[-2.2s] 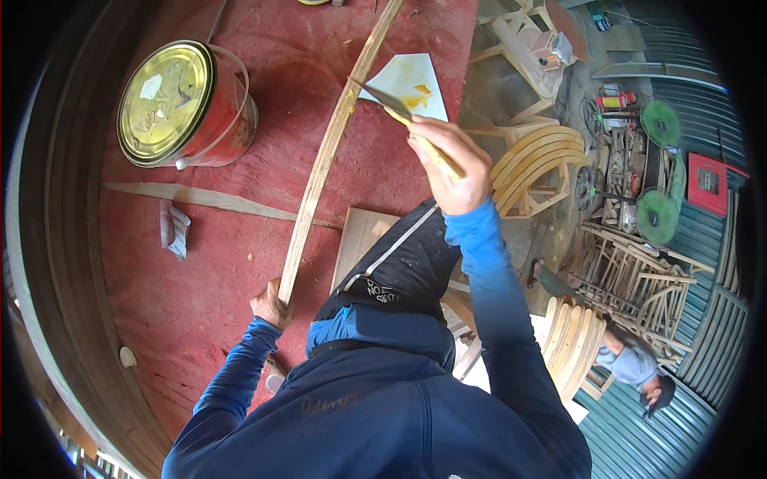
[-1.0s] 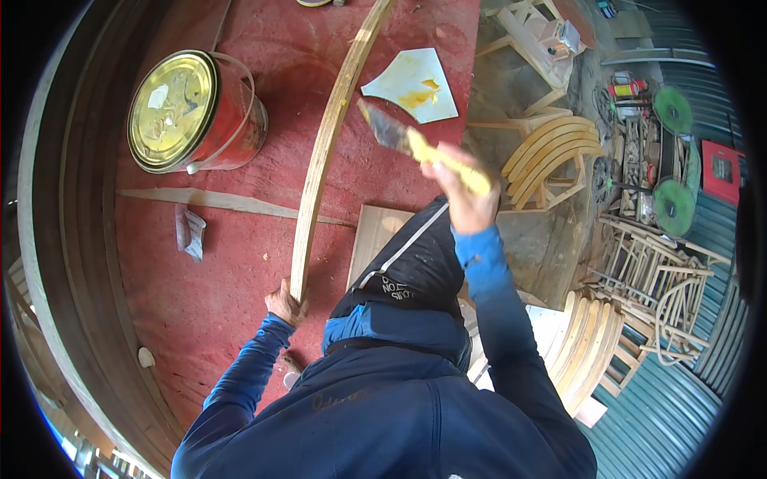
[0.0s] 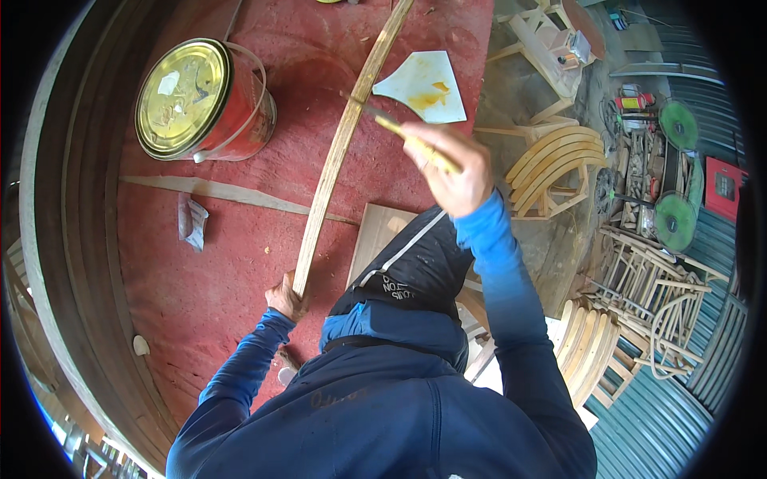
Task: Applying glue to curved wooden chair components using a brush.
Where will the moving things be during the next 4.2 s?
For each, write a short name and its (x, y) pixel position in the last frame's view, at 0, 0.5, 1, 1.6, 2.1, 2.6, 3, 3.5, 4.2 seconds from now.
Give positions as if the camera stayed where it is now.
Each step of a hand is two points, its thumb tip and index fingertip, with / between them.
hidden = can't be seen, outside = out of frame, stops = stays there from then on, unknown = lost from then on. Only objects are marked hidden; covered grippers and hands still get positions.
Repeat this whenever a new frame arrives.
yellow-handled putty knife: (401, 133) (413, 87) (409, 116) (393, 124) (422, 111) (405, 153) (388, 166) (401, 161) (378, 202)
curved wooden strip: (339, 144) (345, 132) (348, 133) (350, 132) (348, 133) (350, 140) (348, 141) (350, 143) (355, 143)
right hand: (414, 149)/(411, 129) (427, 113)/(424, 92) (432, 147)/(412, 119) (406, 154)/(393, 128) (434, 131)/(433, 110) (437, 163)/(431, 143) (414, 200)/(401, 182) (423, 197)/(409, 179) (402, 234)/(381, 218)

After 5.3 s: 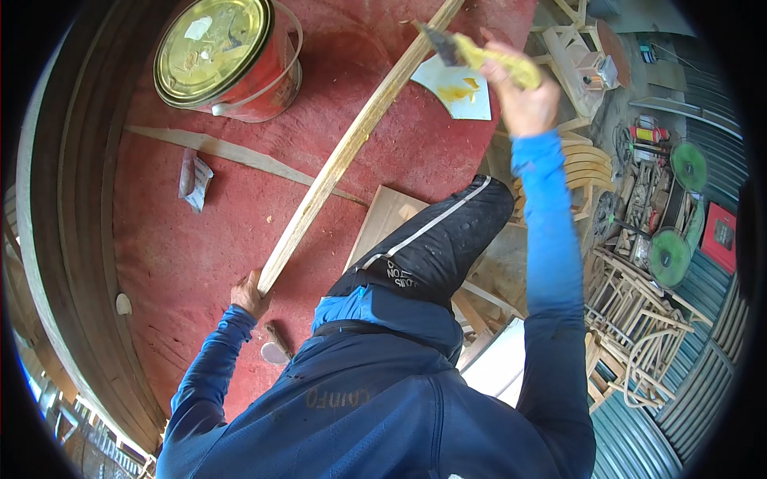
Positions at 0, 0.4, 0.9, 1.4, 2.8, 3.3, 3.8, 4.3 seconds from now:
yellow-handled putty knife: (473, 56) (399, 191) (380, 211) (379, 191) (440, 122) (398, 195) (380, 209) (396, 184)
curved wooden strip: (352, 139) (330, 141) (330, 138) (333, 136) (338, 131) stops
right hand: (482, 69)/(484, 51) (418, 205)/(416, 179) (395, 224)/(394, 202) (397, 231)/(380, 214) (458, 146)/(459, 127) (417, 224)/(415, 208) (398, 249)/(384, 230) (418, 203)/(417, 179)

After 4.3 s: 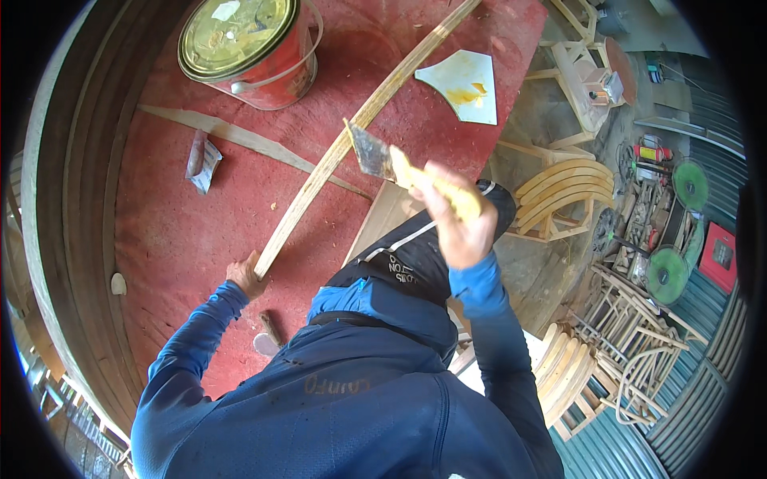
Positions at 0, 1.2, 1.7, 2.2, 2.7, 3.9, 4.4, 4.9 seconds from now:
yellow-handled putty knife: (406, 172) (469, 70) (372, 197) (474, 57) (425, 147) (380, 149) (445, 126) (465, 98)
right hand: (426, 191)/(427, 169) (477, 81)/(474, 68) (383, 207)/(382, 179) (480, 74)/(479, 55) (436, 193)/(422, 163) (402, 178)/(396, 157) (487, 123)/(473, 115) (497, 92)/(490, 89)

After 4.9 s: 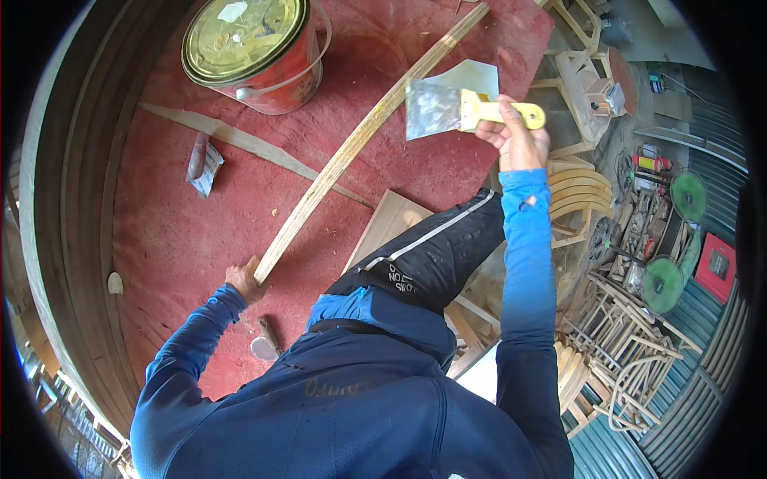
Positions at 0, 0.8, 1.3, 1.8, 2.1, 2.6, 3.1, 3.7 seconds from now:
yellow-handled putty knife: (471, 110) (386, 180) (364, 213) (482, 74) (413, 123) (449, 136) (463, 221) (456, 267)
curved wooden strip: (358, 138) (360, 137) (359, 140) (361, 134) (358, 137) (343, 144) (384, 151) (409, 151)
left hand: (265, 281)/(258, 267) (265, 280)/(258, 267) (265, 280)/(258, 267) (266, 281)/(259, 267) (264, 282)/(256, 268) (265, 274)/(258, 257) (308, 252)/(299, 237) (346, 260)/(336, 240)
right hand: (504, 106)/(496, 101) (394, 217)/(381, 193) (367, 252)/(351, 228) (511, 66)/(505, 59) (413, 153)/(402, 136) (442, 158)/(447, 140) (463, 243)/(473, 234) (456, 289)/(454, 278)

